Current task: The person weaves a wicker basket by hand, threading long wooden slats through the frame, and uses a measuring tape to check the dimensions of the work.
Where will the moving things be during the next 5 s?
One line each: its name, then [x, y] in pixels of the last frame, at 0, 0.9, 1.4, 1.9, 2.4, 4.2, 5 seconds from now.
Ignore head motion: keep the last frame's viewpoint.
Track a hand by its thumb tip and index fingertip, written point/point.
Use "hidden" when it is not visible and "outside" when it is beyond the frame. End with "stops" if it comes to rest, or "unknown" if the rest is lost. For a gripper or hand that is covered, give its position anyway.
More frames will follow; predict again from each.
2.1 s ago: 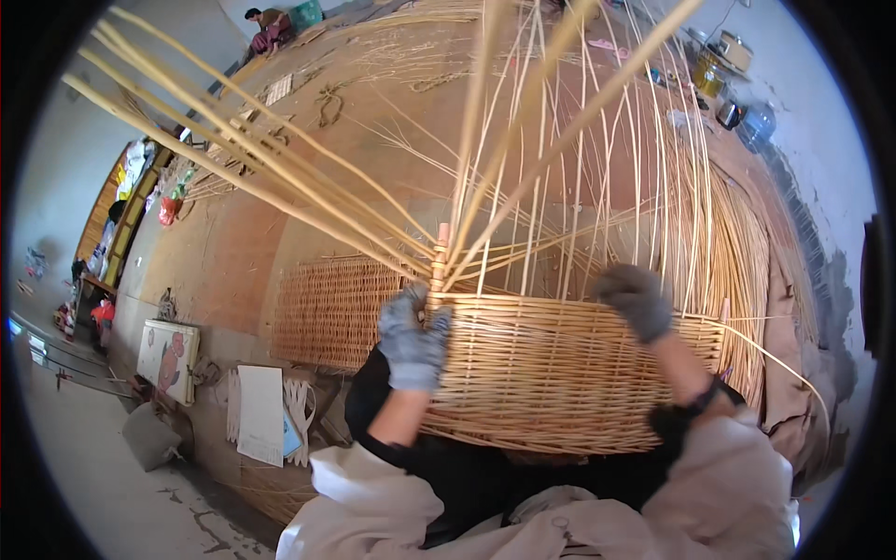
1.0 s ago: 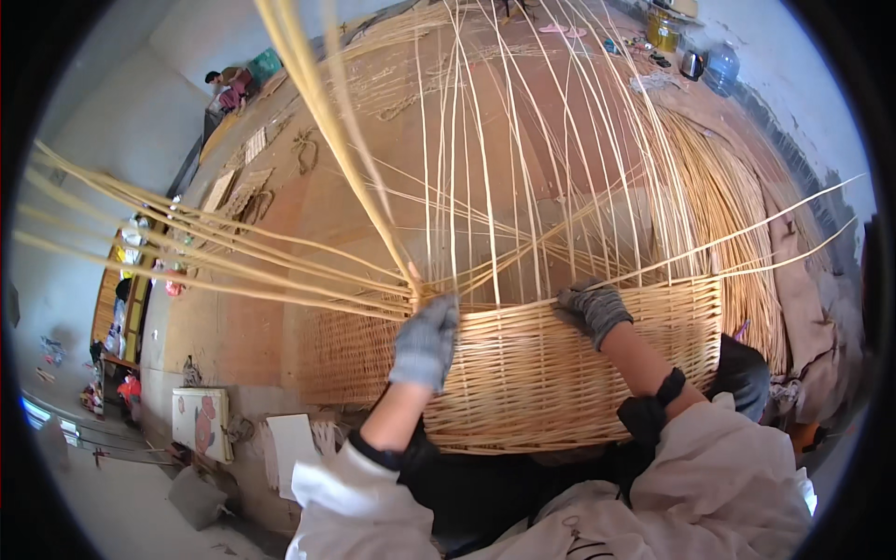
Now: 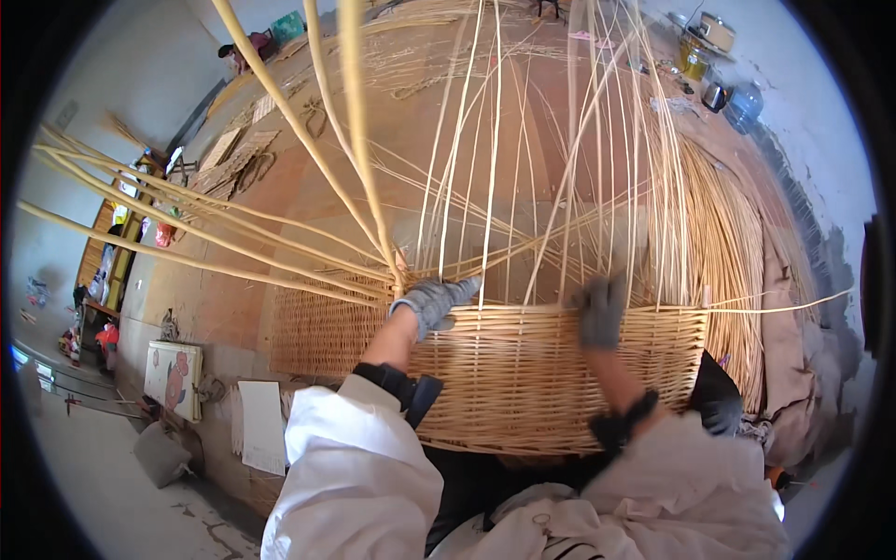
woven wicker basket: [546, 378] [541, 381] [566, 380] [578, 374] [557, 358] [474, 392] [539, 376]
long willow strand: [595, 231] [624, 210] [649, 317] [752, 223] [651, 182] hidden hidden
long willow strand: hidden hidden hidden hidden hidden [335, 181] [624, 279]
left hand: [479, 277]/[469, 289] [520, 312]/[492, 304] [599, 307]/[579, 296] [627, 290]/[585, 284] [659, 308]/[637, 298] [429, 318]/[418, 298] [401, 244]/[427, 241]
right hand: [600, 279]/[605, 259] [603, 243]/[606, 227] [664, 291]/[663, 299] [679, 289]/[689, 274] [669, 240]/[666, 220] [366, 296]/[398, 296] [558, 281]/[550, 282]

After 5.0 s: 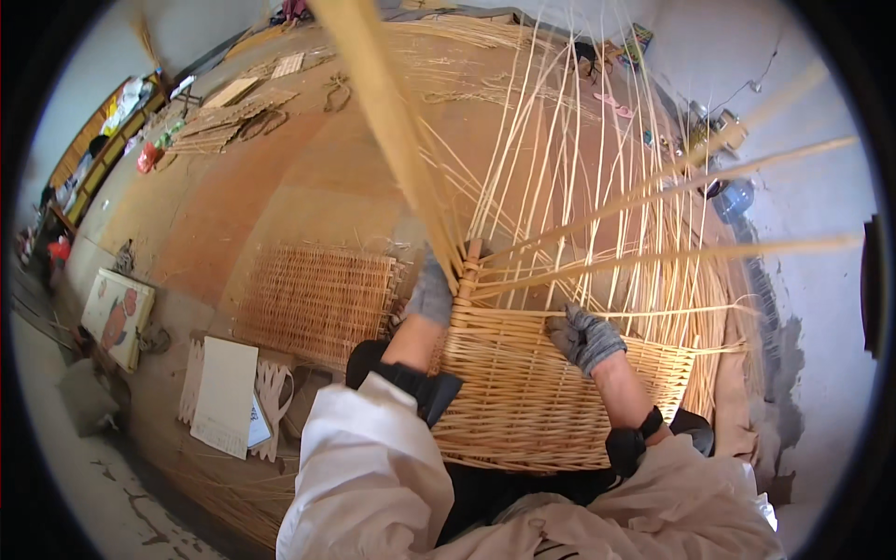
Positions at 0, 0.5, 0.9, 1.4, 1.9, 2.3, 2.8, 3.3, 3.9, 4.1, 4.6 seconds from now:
woven wicker basket: [546, 389] [552, 393] [540, 385] [500, 384] [510, 394] [522, 399] [548, 393] [540, 396] [550, 390] [568, 385] [538, 397]
long willow strand: [630, 314] [661, 335] [540, 188] [493, 145] [534, 184] [571, 216] [683, 313] [636, 257] [681, 278] [706, 288] [668, 251]
left hand: [439, 234]/[462, 239] [479, 317]/[476, 310] [489, 334]/[490, 320] [449, 248]/[436, 236] [459, 305]/[441, 307] [445, 303]/[427, 298] [522, 317]/[505, 290] [536, 320]/[502, 318] [529, 352]/[513, 302] [581, 326]/[567, 281] [557, 336]/[536, 330]
right hand: [573, 305]/[562, 306] [572, 323]/[565, 314] [530, 236]/[520, 250] [470, 249]/[478, 241] [480, 244]/[482, 234] [542, 271]/[550, 265] [595, 312]/[600, 315] [604, 282]/[619, 265] [612, 314]/[610, 310] [619, 314]/[621, 304] [622, 289]/[622, 295]

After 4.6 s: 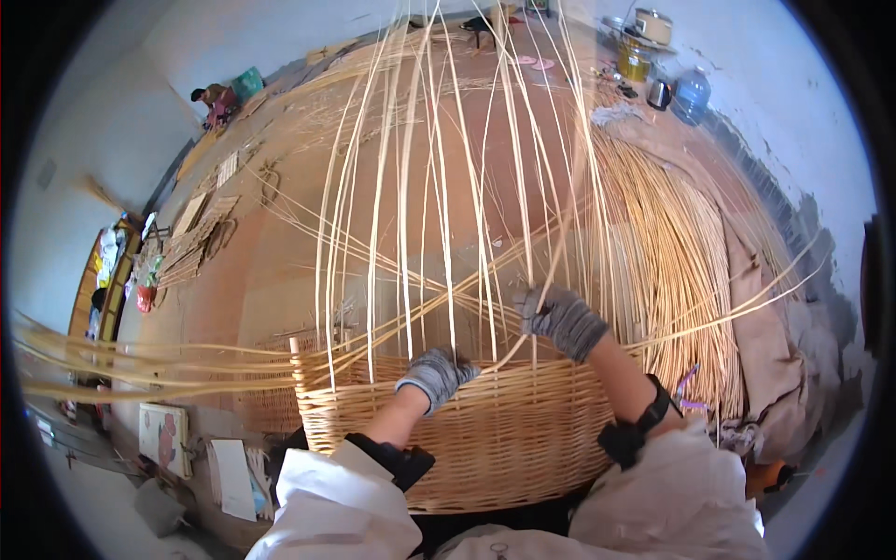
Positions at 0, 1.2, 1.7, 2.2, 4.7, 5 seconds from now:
woven wicker basket: [469, 431] [480, 416] [473, 412] [489, 420] [555, 400] [478, 427]
long willow strand: [564, 231] [551, 160] [704, 234] [647, 226] hidden hidden
left hand: [474, 367]/[458, 363] [580, 351]/[559, 348] [577, 335]/[539, 337] [636, 382]/[620, 335] [636, 337]/[638, 299] [330, 394]/[321, 382]
right hand: [507, 306]/[514, 311] [580, 251]/[578, 218] [671, 310]/[666, 292] [638, 275]/[639, 269] [619, 344]/[625, 336] [601, 302]/[591, 302]

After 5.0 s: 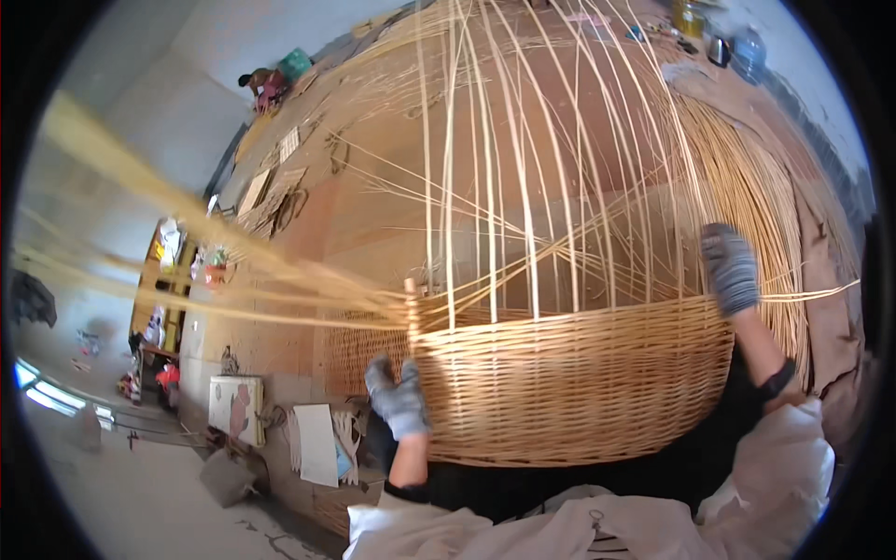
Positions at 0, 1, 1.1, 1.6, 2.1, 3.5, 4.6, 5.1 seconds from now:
woven wicker basket: [567, 385] [535, 393] [557, 391] [552, 392] [546, 390] [575, 383] [556, 376] [531, 384]
long willow strand: hidden [650, 285] [683, 266] [569, 306] [627, 190] [607, 139] [678, 183] [786, 296]
left hand: [413, 360]/[403, 349] [439, 350]/[430, 334] [461, 334]/[460, 317] [479, 330]/[463, 328] [482, 314]/[447, 318] [612, 294]/[592, 298] [687, 330]/[666, 276] [690, 328]/[667, 295]
right hand: [676, 258]/[666, 259] [555, 332]/[541, 322] [562, 329]/[545, 319] [575, 306]/[570, 296] [573, 266]/[564, 258] [644, 195]/[647, 166] [679, 219]/[683, 180] [730, 282]/[732, 287]

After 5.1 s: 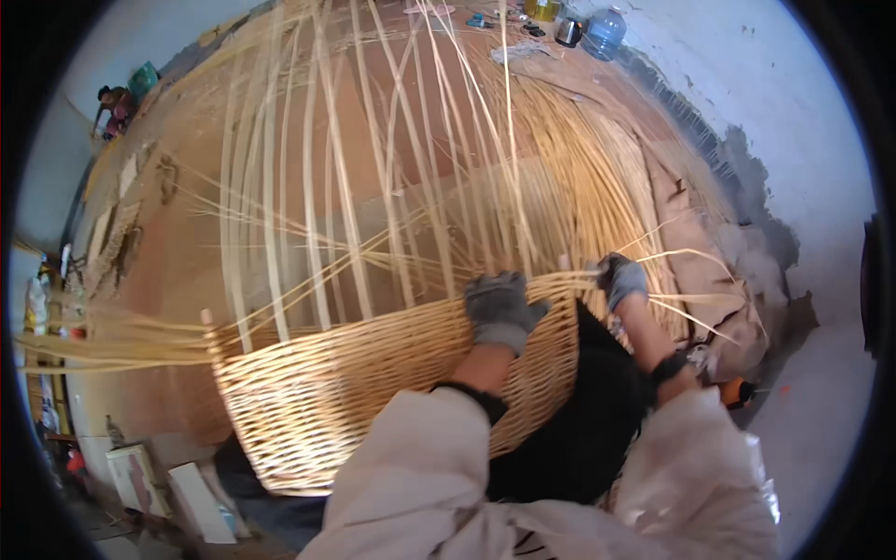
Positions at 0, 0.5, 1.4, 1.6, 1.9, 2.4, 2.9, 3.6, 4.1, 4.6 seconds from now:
woven wicker basket: [392, 385] [387, 400] [341, 433] [345, 432] [388, 397] [401, 392] [395, 391] [415, 392] [420, 378] [434, 382]
long willow strand: hidden hidden [151, 261] [142, 259] [405, 288] [283, 149] [490, 192] [476, 261] [548, 80] [366, 105]
left hand: [556, 304]/[526, 272] [227, 308]/[241, 301] [266, 333]/[269, 335] [271, 328]/[276, 328] [298, 340]/[276, 327] [306, 316]/[288, 297] [261, 368]/[227, 369] [346, 321]/[324, 314] [356, 293]/[321, 300] [427, 281]/[400, 289]
right hand: [603, 249]/[607, 253] [364, 305]/[352, 277] [221, 360]/[244, 365] [222, 374]/[242, 367] [344, 284]/[344, 281] [294, 226]/[299, 217] [392, 276]/[386, 276] [414, 279]/[412, 274] [441, 258]/[432, 243] [444, 195]/[443, 183]

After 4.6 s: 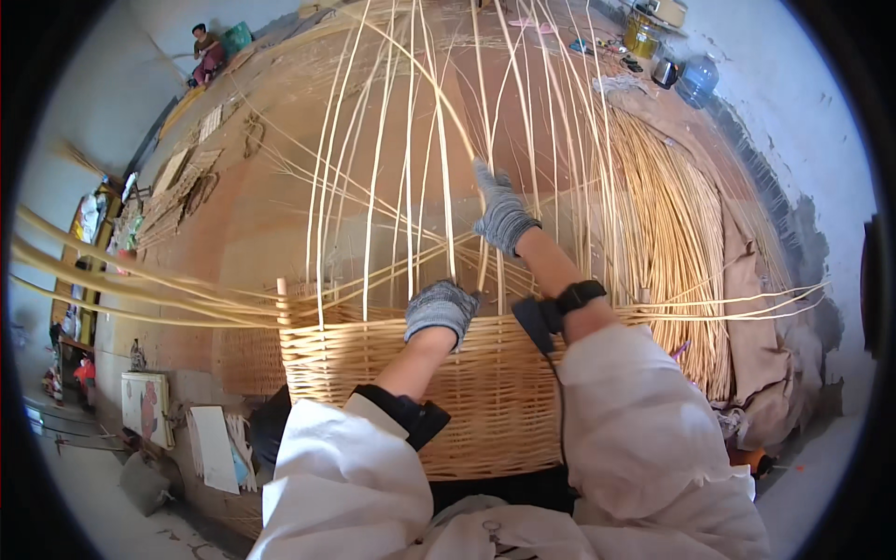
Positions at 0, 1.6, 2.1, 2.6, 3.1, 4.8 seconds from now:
woven wicker basket: [469, 392] [472, 375] [461, 382] [417, 392] [444, 390] [450, 394]
long willow strand: [451, 112] [618, 280] hidden hidden hidden hidden
long willow strand: hidden hidden hidden [278, 169] [492, 292] [475, 175]
left hand: [481, 293]/[450, 297] [623, 327]/[608, 275] [561, 378]/[560, 333] [306, 351]/[291, 327] [328, 333]/[321, 300] [447, 317]/[419, 320]
right hand: [511, 213]/[512, 202] [635, 273]/[633, 262] [619, 301]/[614, 293] [250, 316]/[276, 303] [449, 284]/[448, 282] [461, 241]/[471, 230]

